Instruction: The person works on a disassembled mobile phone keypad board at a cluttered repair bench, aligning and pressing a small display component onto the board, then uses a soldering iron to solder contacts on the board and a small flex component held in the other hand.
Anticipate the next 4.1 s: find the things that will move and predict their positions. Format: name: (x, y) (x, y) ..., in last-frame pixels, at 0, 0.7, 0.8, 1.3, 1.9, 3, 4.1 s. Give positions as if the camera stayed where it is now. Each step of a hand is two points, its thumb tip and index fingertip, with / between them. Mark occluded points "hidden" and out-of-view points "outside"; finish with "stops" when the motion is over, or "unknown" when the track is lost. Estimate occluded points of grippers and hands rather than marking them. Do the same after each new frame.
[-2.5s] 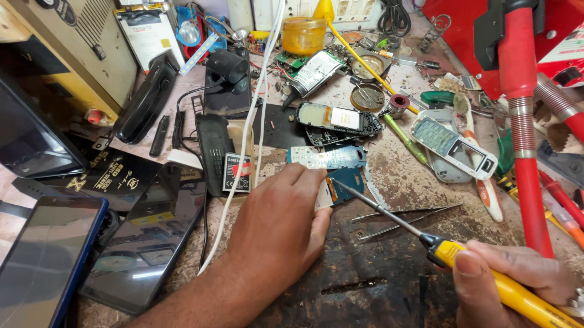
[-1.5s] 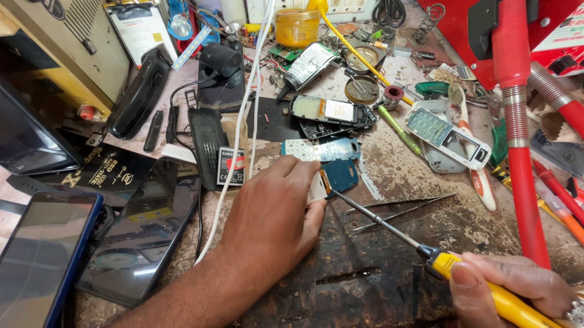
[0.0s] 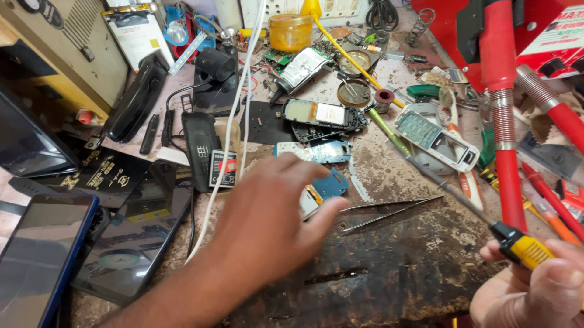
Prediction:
yellow soldering iron: (518, 246) (555, 217) (536, 203) (374, 143) (371, 147) (474, 227) (460, 236)
black metal tweezers: (394, 209) (295, 108) (281, 119) (275, 134) (274, 132) (278, 139) (282, 140)
blue phone keypad circuit board: (321, 190) (321, 190) (321, 190) (310, 197) (309, 200) (315, 206) (315, 206)
left hand: (341, 209)/(320, 182) (301, 109)/(296, 117) (295, 131)/(290, 129) (288, 145)/(279, 148) (289, 143)/(280, 145) (291, 150)/(283, 152) (292, 151)/(282, 153)
right hand: (553, 275)/(539, 255) (529, 246)/(538, 234) (497, 232)/(514, 221) (331, 194)/(354, 157) (330, 201)/(348, 162) (498, 234)/(520, 201) (516, 245)/(515, 235)

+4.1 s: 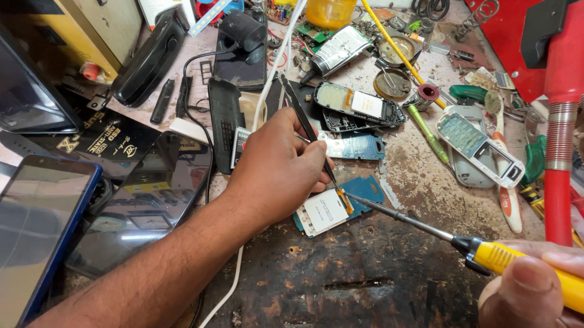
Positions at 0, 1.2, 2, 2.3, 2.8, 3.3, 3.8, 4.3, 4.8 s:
yellow soldering iron: (484, 255) (472, 200) (477, 223) (472, 225) (469, 225) (474, 235) (470, 227) stops
right hand: (550, 274)/(546, 262) (502, 167)/(526, 172) (510, 204)/(526, 208) (508, 208)/(520, 209) (503, 205)/(513, 210) (513, 220)/(530, 218) (505, 211)/(522, 212) (499, 208)/(518, 209) (502, 206)/(518, 208)

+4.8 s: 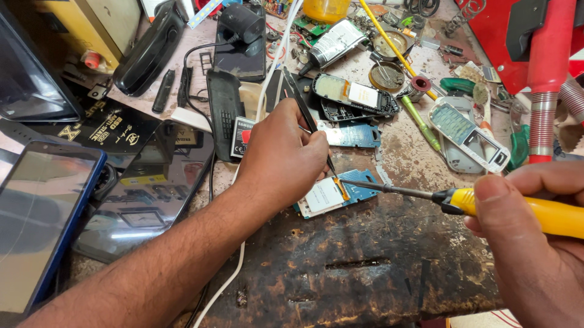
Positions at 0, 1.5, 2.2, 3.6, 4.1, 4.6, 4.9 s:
yellow soldering iron: (459, 200) (469, 234) (474, 239) (471, 251) (474, 259) (532, 235) (454, 147)
black metal tweezers: (308, 119) (310, 115) (310, 115) (313, 115) (313, 115) (297, 96) (267, 66)
small display with orange flex ribbon: (326, 193) (324, 193) (323, 193) (325, 193) (325, 194) (320, 180) (313, 152)
left hand: (320, 134)/(307, 134) (326, 128)/(312, 127) (323, 130)/(309, 129) (326, 130)/(310, 126) (327, 132)/(313, 126) (313, 109)/(302, 102) (289, 79)/(282, 74)
right hand: (489, 183)/(503, 185) (501, 226)/(513, 228) (509, 235)/(521, 247) (504, 250)/(515, 263) (506, 259)/(517, 270) (551, 253)/(528, 247) (418, 202)/(417, 180)

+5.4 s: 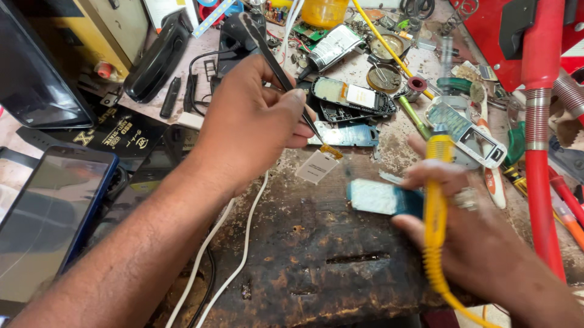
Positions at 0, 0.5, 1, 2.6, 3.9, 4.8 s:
yellow soldering iron: (439, 150) (506, 159) (550, 156) hidden (477, 112) (446, 122)
black metal tweezers: (284, 80) (324, 111) (400, 187) (408, 199) stops
blue phone keypad circuit board: (392, 200) (442, 175) stops
small display with orange flex ribbon: (318, 165) (331, 189) hidden (330, 178) (317, 170) (314, 169)
left hand: (299, 93)/(290, 87) (337, 138)/(325, 127) (377, 203)/(391, 179) (326, 194)/(323, 169) (317, 187)/(317, 158) (315, 186)/(315, 159)
right hand: (397, 220)/(409, 177) (433, 207)/(473, 183) (466, 208)/(503, 169) unknown

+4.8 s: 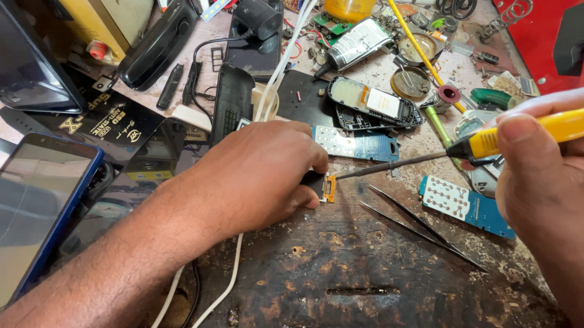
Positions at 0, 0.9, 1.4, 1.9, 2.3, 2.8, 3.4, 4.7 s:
yellow soldering iron: (478, 146) (476, 153) (476, 151) (474, 158) (475, 153) (475, 162) (478, 167) (522, 165)
left hand: (315, 206)/(319, 174) (312, 207)/(321, 174) (312, 207)/(324, 175) (313, 206)/(324, 174) (312, 206)/(322, 177) (311, 205)/(324, 173) (311, 205)/(326, 170) (309, 203)/(334, 171)
right hand: (521, 131)/(521, 132) (517, 140)/(518, 139) (517, 138)/(514, 138) (517, 147)/(510, 142) (517, 140)/(517, 138) (518, 153)/(514, 148) (524, 154)/(516, 156) (559, 145)/(538, 153)

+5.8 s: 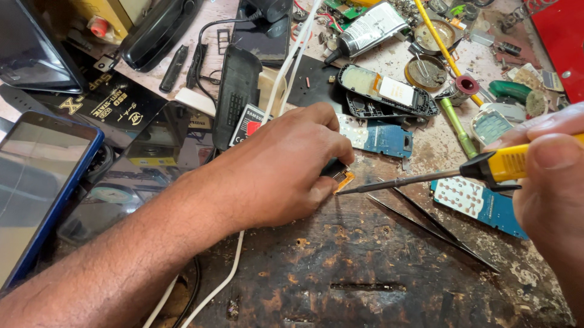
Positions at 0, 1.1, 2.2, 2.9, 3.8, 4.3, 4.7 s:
yellow soldering iron: (495, 166) (498, 161) (497, 159) (500, 158) (502, 156) stops
right hand: (553, 152)/(538, 156) (553, 144)/(543, 148) (555, 144)/(539, 148) (556, 143)/(541, 149) (559, 141)/(540, 150) (561, 138)/(542, 147) (560, 140)/(545, 145)

